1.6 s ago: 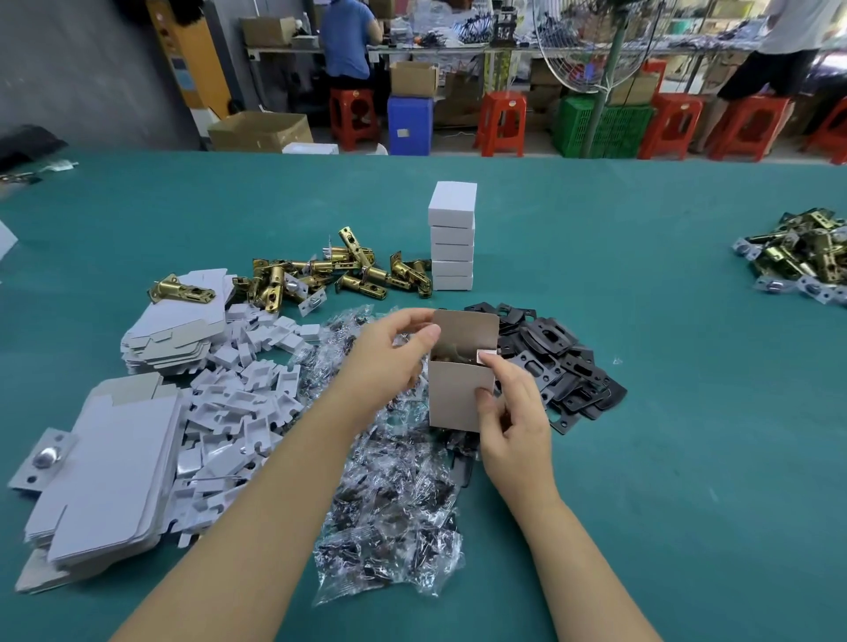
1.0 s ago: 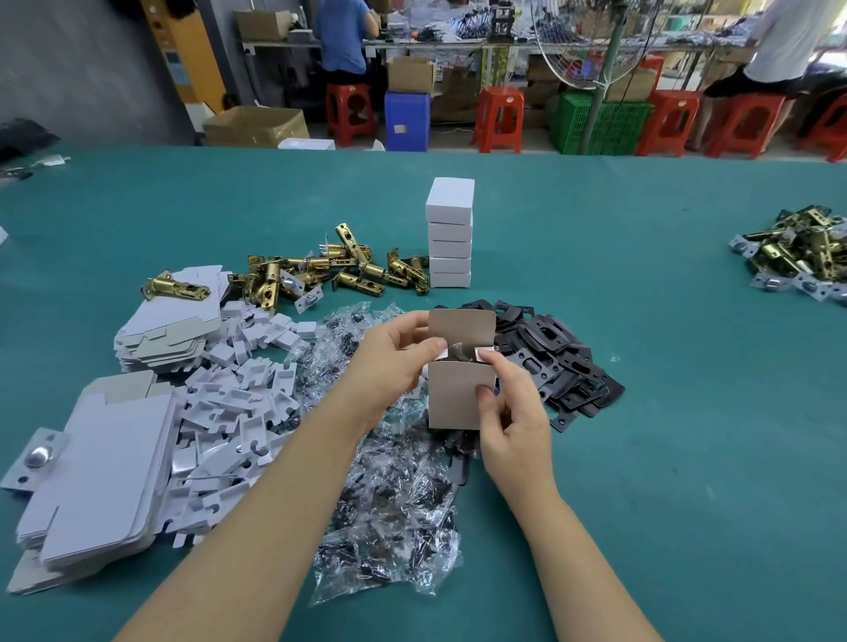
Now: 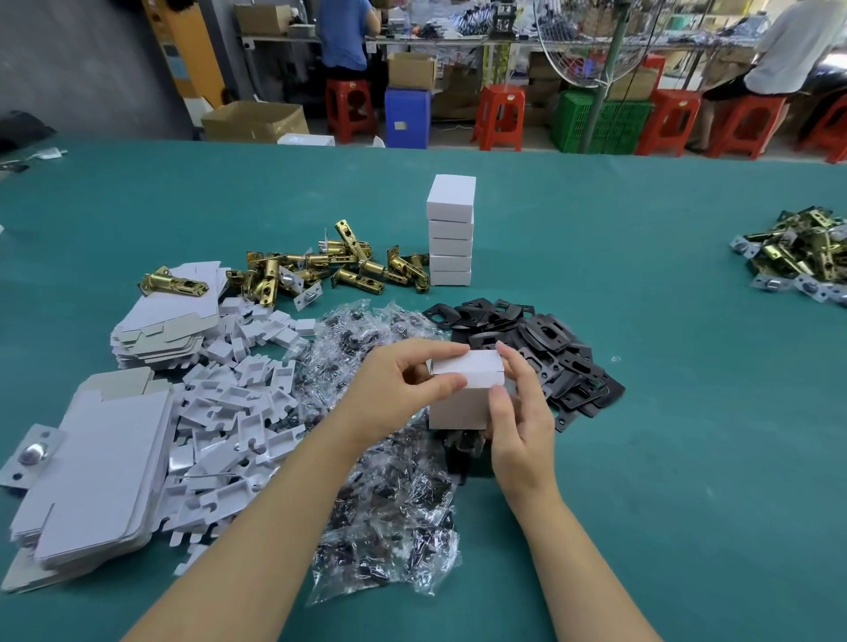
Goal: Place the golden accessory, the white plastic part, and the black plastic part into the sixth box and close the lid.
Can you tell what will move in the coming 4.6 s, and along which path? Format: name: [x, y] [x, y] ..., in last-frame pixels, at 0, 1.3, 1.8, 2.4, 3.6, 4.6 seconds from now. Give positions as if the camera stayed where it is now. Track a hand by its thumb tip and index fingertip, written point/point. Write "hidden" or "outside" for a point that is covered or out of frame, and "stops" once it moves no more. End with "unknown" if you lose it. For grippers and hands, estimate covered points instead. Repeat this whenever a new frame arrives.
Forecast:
small white packaging box: [464, 392] [465, 395] [463, 393] [463, 396] [472, 385] [463, 289]
left hand: [458, 376]/[464, 345] [466, 370]/[472, 340] [459, 362]/[479, 337] [452, 367]/[478, 349] [462, 393]/[459, 368] [382, 340]/[373, 312]
right hand: [495, 387]/[495, 346] [486, 384]/[497, 338] [490, 383]/[500, 340] [495, 383]/[497, 342] [507, 379]/[519, 339] [491, 307]/[499, 293]

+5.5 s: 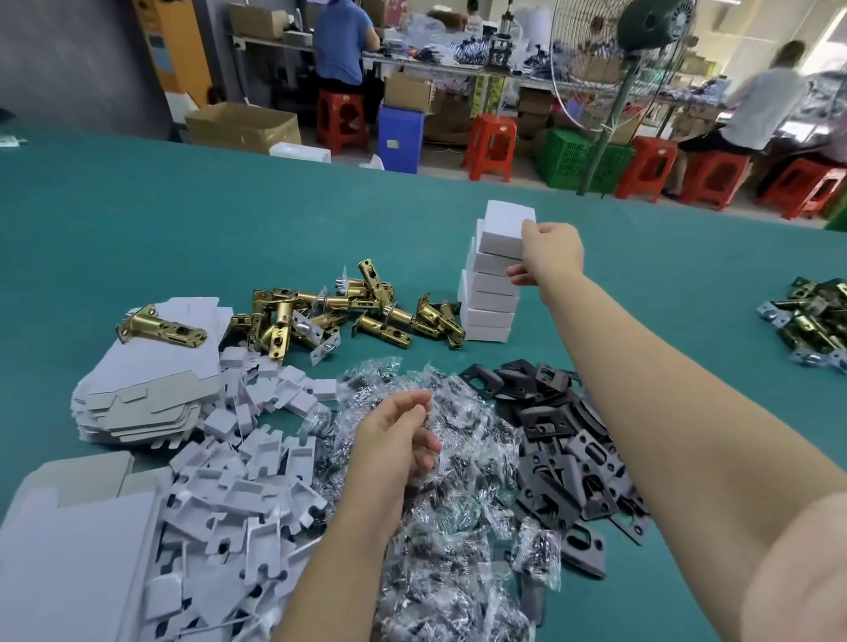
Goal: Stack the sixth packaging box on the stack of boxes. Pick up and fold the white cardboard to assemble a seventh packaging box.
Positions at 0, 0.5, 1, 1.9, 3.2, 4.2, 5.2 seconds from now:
white folding cardboard box: [73, 569] [73, 569] [73, 569] [54, 578] [481, 493] [498, 524] [491, 571]
left hand: [422, 412]/[437, 401] [424, 412]/[441, 404] [453, 423]/[476, 408] [122, 532]/[113, 506] [470, 511]/[455, 428] [503, 531]/[472, 422] [562, 572]/[502, 531]
right hand: [534, 225]/[521, 242] [555, 226]/[545, 220] [581, 550]/[568, 528] [585, 550]/[574, 521] [602, 525]/[560, 516] [563, 541]/[544, 501] [525, 631]/[490, 514]

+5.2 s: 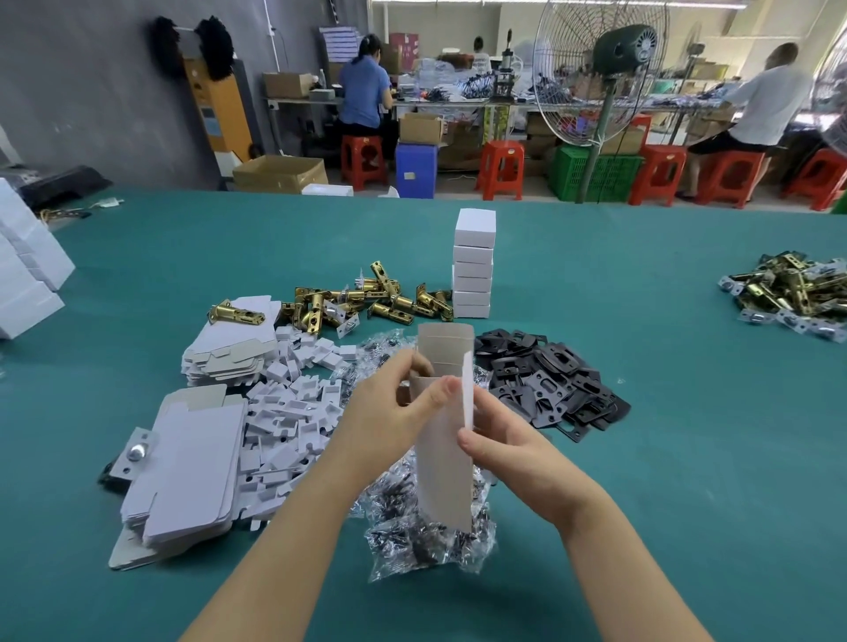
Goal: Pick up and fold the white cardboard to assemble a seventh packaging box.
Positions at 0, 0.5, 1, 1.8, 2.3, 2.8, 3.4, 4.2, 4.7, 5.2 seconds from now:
white folding cardboard box: [445, 424] [448, 417] [453, 412] [444, 437] [448, 456] [457, 470] [467, 456] [475, 465] stops
left hand: [456, 376]/[437, 377] [429, 389]/[429, 351] [429, 399]/[433, 368] [426, 394]/[431, 372] [428, 399]/[423, 376] [439, 372]/[439, 399] [436, 381]/[451, 365] [439, 382]/[463, 373] [416, 403]/[457, 380] [416, 407]/[459, 382]
right hand: [449, 425]/[437, 380] [460, 414]/[455, 385] [465, 406]/[483, 359] [462, 416]/[460, 376] [473, 404]/[481, 385] [465, 407]/[456, 389] [468, 412]/[448, 386] [472, 411]/[449, 396] [475, 413]/[450, 411] [474, 409]/[450, 408]

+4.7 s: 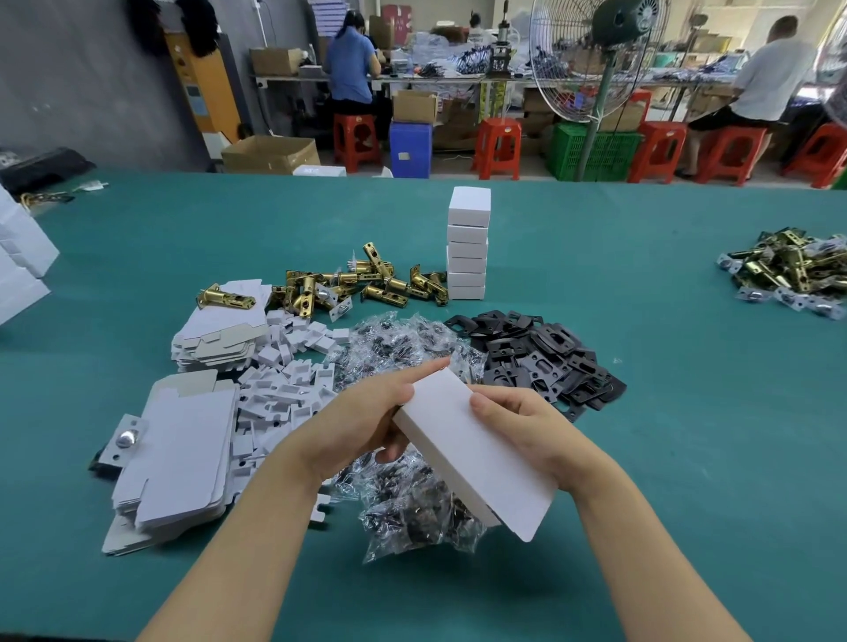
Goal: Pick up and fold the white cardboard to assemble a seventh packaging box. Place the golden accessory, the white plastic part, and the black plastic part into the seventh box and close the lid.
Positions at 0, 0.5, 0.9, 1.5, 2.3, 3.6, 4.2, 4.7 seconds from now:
white folding cardboard box: [470, 450] [472, 448] [471, 449] [465, 449] [475, 414] [438, 400] [474, 390] [469, 384]
golden metal latch: [304, 297] [304, 297] [304, 297] [304, 297] [304, 297] [304, 297] [304, 297] [310, 279]
left hand: [408, 385]/[450, 361] [408, 389]/[452, 363] [399, 404]/[448, 374] [408, 385]/[444, 360] [424, 416]/[432, 365] [402, 399]/[406, 386] [359, 331]/[364, 324] [306, 316]/[304, 315]
right hand: [468, 395]/[443, 392] [467, 390]/[443, 390] [463, 393]/[440, 400] [457, 390]/[436, 403] [474, 380]/[454, 373] [448, 410]/[440, 389] [477, 404]/[485, 378] [467, 412]/[480, 381]

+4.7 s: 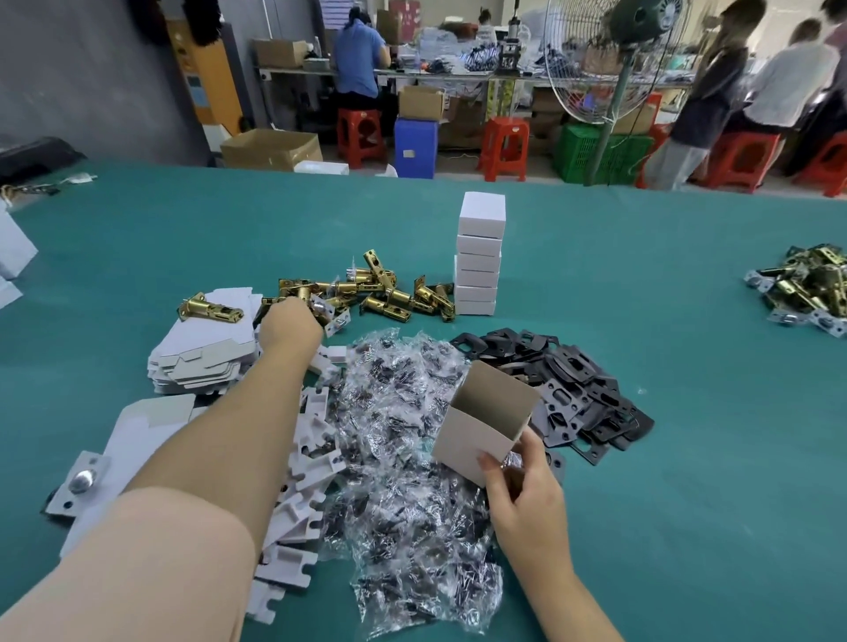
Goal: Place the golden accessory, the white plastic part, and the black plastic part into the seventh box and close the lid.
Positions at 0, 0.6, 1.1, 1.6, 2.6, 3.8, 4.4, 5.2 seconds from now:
golden metal latch: [302, 295] [302, 288] [514, 321] [517, 427] hidden hidden hidden hidden
white plastic part: hidden hidden hidden hidden hidden hidden [299, 413] [356, 396]
left hand: [299, 330]/[297, 329] [278, 268]/[274, 291] [443, 257]/[462, 264] [496, 370]/[491, 369] [292, 415]/[311, 398] [310, 434]/[308, 408] [294, 416]/[311, 397] [346, 393]/[357, 386]
right hand: [479, 458]/[494, 421] [479, 454]/[494, 428] [488, 453]/[505, 413] [495, 457]/[503, 415] [501, 460]/[517, 419] stops

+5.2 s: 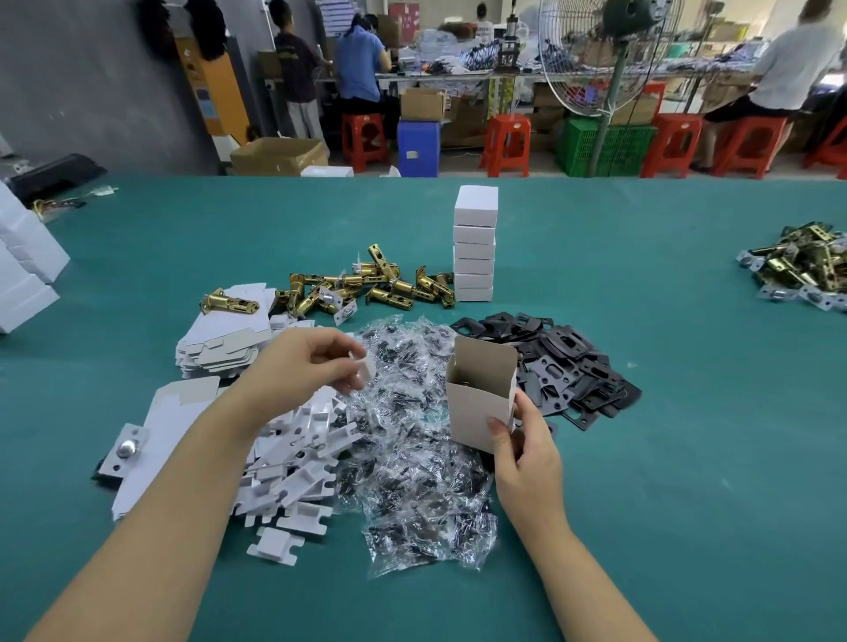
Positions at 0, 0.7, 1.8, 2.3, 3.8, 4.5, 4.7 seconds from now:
white folding cardboard box: [480, 397] [484, 409] [556, 380] [555, 380] [557, 381] [534, 383] [530, 383]
black plastic part: hidden hidden [492, 459] [492, 459] [495, 449] [481, 385] [474, 387]
left hand: [354, 366]/[364, 359] [484, 354]/[499, 364] [492, 397]/[496, 397] [495, 421]/[494, 397] [496, 429]/[484, 438] [452, 377]/[468, 374] [451, 385]/[467, 374]
right hand: [493, 419]/[507, 387] [497, 417]/[509, 386] [569, 402]/[589, 379] [567, 399]/[583, 378] [569, 402]/[583, 382] [545, 404]/[563, 381] [542, 406]/[560, 381]

